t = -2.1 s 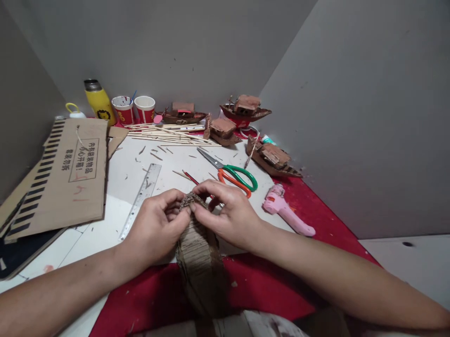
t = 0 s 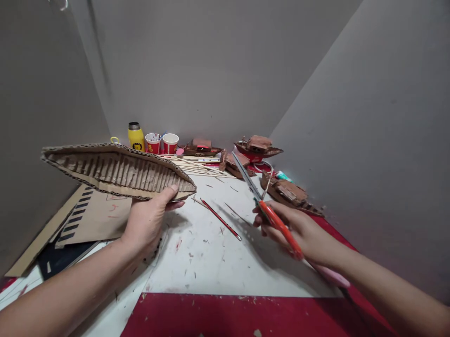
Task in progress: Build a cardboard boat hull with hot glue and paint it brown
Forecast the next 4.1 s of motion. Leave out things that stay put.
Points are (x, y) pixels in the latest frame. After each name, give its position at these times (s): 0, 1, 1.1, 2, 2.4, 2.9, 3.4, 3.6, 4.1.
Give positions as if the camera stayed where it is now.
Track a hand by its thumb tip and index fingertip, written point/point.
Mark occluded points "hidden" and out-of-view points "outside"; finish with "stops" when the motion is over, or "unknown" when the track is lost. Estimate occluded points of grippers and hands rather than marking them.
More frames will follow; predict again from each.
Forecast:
cardboard boat hull: (120, 172) (117, 167) (117, 167) (137, 170) (135, 169) (134, 169) (139, 178) (139, 180) (132, 179)
scissors with orange and green handles: (267, 210) (268, 253) (267, 252) (263, 257) (262, 259) (265, 259) (255, 253) (255, 254) (257, 249)
left hand: (178, 185)/(179, 189) (177, 189)/(177, 193) (177, 189)/(177, 195) (180, 200)/(184, 205) (180, 199)/(183, 204) (182, 200)/(186, 205) (184, 201)/(186, 212) (184, 202)/(187, 210) (180, 197)/(183, 204)
right hand: (262, 226)/(260, 222) (271, 274)/(265, 270) (274, 276)/(264, 272) (244, 262)/(260, 273) (246, 264)/(263, 276) (244, 269)/(261, 276) (246, 262)/(254, 263) (246, 257)/(254, 259) (252, 255)/(259, 254)

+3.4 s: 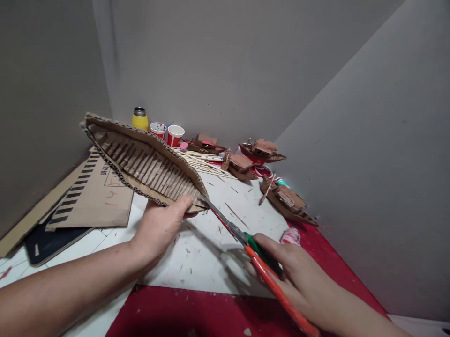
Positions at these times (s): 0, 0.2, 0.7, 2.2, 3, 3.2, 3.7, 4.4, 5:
cardboard boat hull: (145, 166) (144, 168) (137, 165) (139, 166) (145, 167) (145, 167) (159, 168) (153, 175) (147, 174)
scissors with orange and green handles: (257, 255) (255, 255) (259, 251) (279, 261) (281, 262) (281, 261) (282, 265) (264, 260) (261, 261)
left hand: (191, 195)/(191, 207) (191, 196)/(192, 205) (187, 190)/(188, 198) (188, 192)/(188, 199) (188, 193)/(187, 199) (188, 194)/(187, 199) (191, 200)/(191, 202) (192, 200)/(198, 211) (191, 199)/(196, 209)
right hand: (248, 263)/(253, 264) (247, 258)/(253, 259) (255, 256)/(259, 255) (266, 270)/(285, 283) (271, 268)/(273, 279) (271, 270)/(279, 284) (274, 263)/(285, 292) (248, 266)/(261, 278) (252, 267)/(267, 279)

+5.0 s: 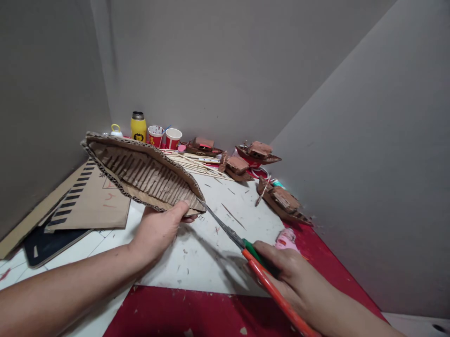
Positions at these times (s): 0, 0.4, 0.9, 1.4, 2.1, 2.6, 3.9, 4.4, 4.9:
cardboard boat hull: (144, 175) (144, 175) (144, 174) (139, 167) (109, 173) (139, 155) hidden (120, 177) (194, 247)
scissors with orange and green handles: (255, 259) (252, 256) (260, 258) (272, 276) (265, 270) (273, 282) (230, 251) (243, 262) (243, 262)
right hand: (245, 265)/(261, 277) (242, 259)/(258, 273) (250, 263)/(265, 272) (266, 293)/(265, 291) (258, 281)/(273, 298) (286, 302)/(271, 313) (231, 254)/(240, 252) (219, 216)/(211, 201) (256, 215)/(252, 216)

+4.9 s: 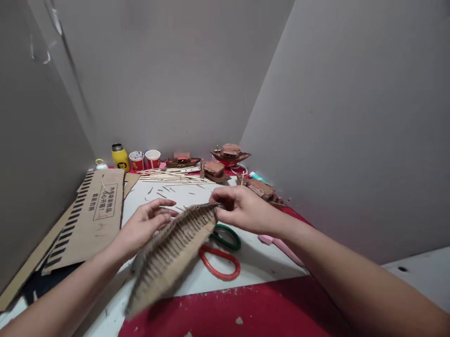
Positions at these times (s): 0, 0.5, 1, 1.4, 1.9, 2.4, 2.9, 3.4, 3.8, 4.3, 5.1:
cardboard boat hull: (173, 253) (177, 281) (177, 283) (174, 289) (173, 271) (172, 283) (172, 286) (173, 284) (174, 284) (172, 289) (171, 272)
right hand: (218, 213)/(214, 215) (191, 227)/(188, 227) (189, 225)/(183, 225) (187, 222)/(182, 224) (186, 217)/(181, 220) (186, 216)/(181, 221) (188, 218)/(181, 225) (187, 220)/(182, 223) (186, 223)/(183, 224) (189, 230)/(190, 227) (185, 232)/(184, 236)

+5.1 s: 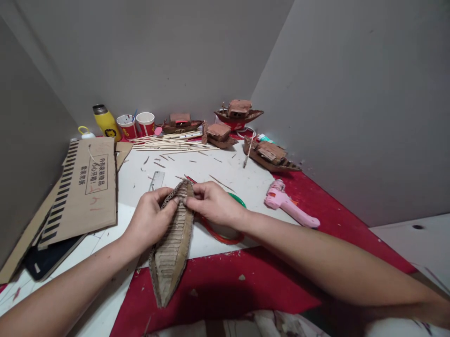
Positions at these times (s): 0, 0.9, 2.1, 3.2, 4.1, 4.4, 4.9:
cardboard boat hull: (172, 243) (173, 257) (165, 251) (167, 259) (167, 258) (167, 255) (173, 248)
pink hot glue gun: (288, 204) (288, 204) (374, 190) (213, 227) (222, 224) (220, 230) (249, 191)
left hand: (182, 198)/(187, 199) (184, 195)/(183, 204) (177, 188)/(173, 187) (182, 197)/(175, 191) (180, 196)/(176, 191) (178, 192)/(173, 189) (176, 189)/(169, 188)
right hand: (185, 203)/(184, 207) (187, 197)/(185, 204) (322, 197)/(311, 164) (211, 231)/(218, 231) (211, 228)/(222, 233) (213, 237)/(218, 236) (248, 200)/(254, 196)

